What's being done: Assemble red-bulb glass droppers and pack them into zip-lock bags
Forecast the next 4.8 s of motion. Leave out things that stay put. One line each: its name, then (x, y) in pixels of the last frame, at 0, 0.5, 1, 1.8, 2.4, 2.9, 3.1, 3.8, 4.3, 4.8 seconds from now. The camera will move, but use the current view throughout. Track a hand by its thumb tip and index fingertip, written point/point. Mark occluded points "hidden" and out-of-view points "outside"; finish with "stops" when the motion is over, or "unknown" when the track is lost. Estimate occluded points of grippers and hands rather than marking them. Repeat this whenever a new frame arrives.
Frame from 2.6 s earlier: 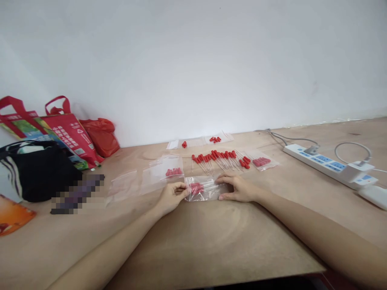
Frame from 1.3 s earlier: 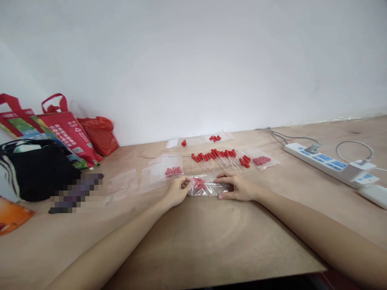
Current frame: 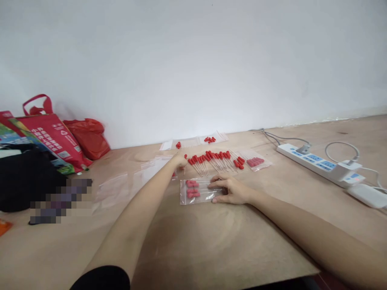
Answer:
clear zip-lock bag: (199, 191) (200, 191) (200, 191) (200, 191) (201, 190) (203, 191) (203, 190) (204, 191) (205, 191) (186, 190)
red-bulb glass dropper: hidden (159, 180) (170, 183) (187, 190) (197, 189) hidden hidden hidden hidden hidden

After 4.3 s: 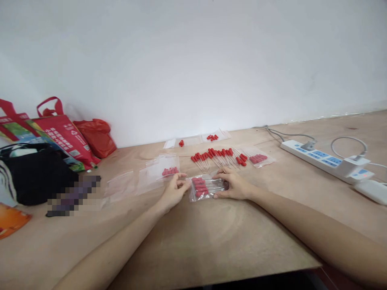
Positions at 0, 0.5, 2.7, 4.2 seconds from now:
clear zip-lock bag: (207, 187) (189, 186) (159, 171) (159, 171)
clear zip-lock bag: hidden hidden (130, 174) (189, 193)
left hand: (193, 184)/(188, 178) (177, 185)/(172, 177) (145, 170)/(139, 170) (204, 197)/(205, 181)
right hand: (215, 199)/(211, 180) (216, 204)/(209, 186) (208, 164)/(205, 161) (229, 163)/(230, 166)

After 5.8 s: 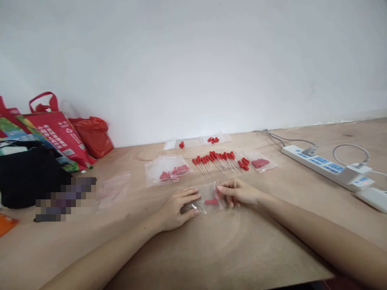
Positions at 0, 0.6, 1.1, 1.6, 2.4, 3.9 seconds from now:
red-bulb glass dropper: hidden hidden hidden (235, 177) (216, 191) (207, 197)
left hand: (198, 212)/(202, 197) (195, 210)/(199, 199) (195, 209)/(192, 205) (194, 208)/(197, 198) (194, 208)/(197, 192) (194, 208)/(194, 203)
right hand: (216, 188)/(219, 198) (217, 159)/(217, 157) (218, 160)/(217, 154) (238, 171)/(239, 163) (221, 190)/(223, 184) (232, 165)/(236, 151)

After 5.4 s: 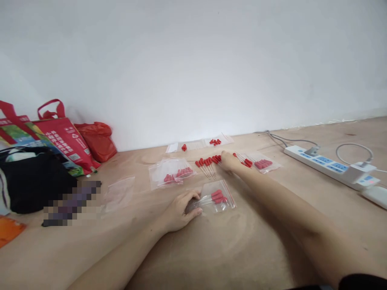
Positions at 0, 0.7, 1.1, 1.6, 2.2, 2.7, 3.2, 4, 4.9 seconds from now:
clear zip-lock bag: (212, 198) (212, 198) (212, 197) (211, 197) (213, 197) (212, 197) (211, 196) (211, 196) (183, 153)
red-bulb glass dropper: hidden (234, 174) (216, 189) (211, 193) (211, 193) hidden hidden hidden hidden
red-bulb glass dropper: hidden hidden hidden hidden hidden (235, 173) (215, 189) hidden hidden
left hand: (200, 209)/(200, 203) (200, 209)/(202, 197) (200, 208)/(202, 194) (200, 208)/(202, 194) (200, 210)/(203, 199) (200, 208)/(203, 197) (200, 208)/(202, 193) (200, 207)/(201, 192) (191, 161)/(189, 152)
right hand: (222, 164)/(221, 158) (233, 171)/(237, 166) (223, 185)/(224, 181) (220, 185)/(226, 192) (231, 159)/(231, 153) (235, 170)/(240, 165) (220, 184)/(223, 181) (220, 189)/(222, 187) (219, 189)/(223, 188)

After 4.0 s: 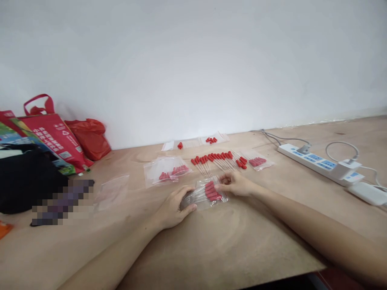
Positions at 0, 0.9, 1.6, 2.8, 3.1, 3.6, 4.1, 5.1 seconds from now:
clear zip-lock bag: (206, 193) (178, 151) (164, 168) stops
clear zip-lock bag: hidden hidden hidden (190, 203) (191, 202) (191, 203) (195, 197) (194, 197)
red-bulb glass dropper: hidden hidden hidden hidden hidden hidden (227, 174) (207, 194)
left hand: (194, 205)/(196, 190) (186, 159)/(184, 150) unknown
right hand: (215, 187)/(217, 185) (214, 187)/(218, 186) (214, 190)/(216, 187) (215, 163)/(216, 161) (214, 162)/(213, 159) (214, 158)/(215, 158) (228, 167)/(234, 162) (213, 199)/(218, 192)

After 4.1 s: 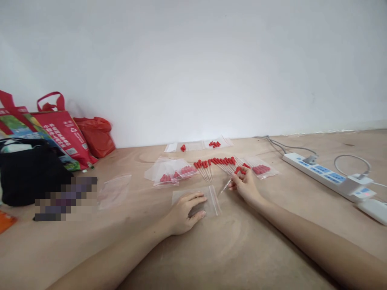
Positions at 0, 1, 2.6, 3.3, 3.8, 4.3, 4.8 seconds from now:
clear zip-lock bag: (196, 202) (194, 202) (203, 195) stops
red-bulb glass dropper: (230, 181) (209, 201) stops
red-bulb glass dropper: hidden hidden hidden (215, 186) (205, 198) stops
left hand: (203, 214)/(209, 201) (202, 211)/(206, 194) (192, 205)/(199, 200) (193, 206)/(198, 192) (193, 207)/(199, 197) (193, 207)/(199, 198) (194, 207)/(202, 200)
right hand: (230, 173)/(237, 168) (214, 206)/(219, 199) unknown

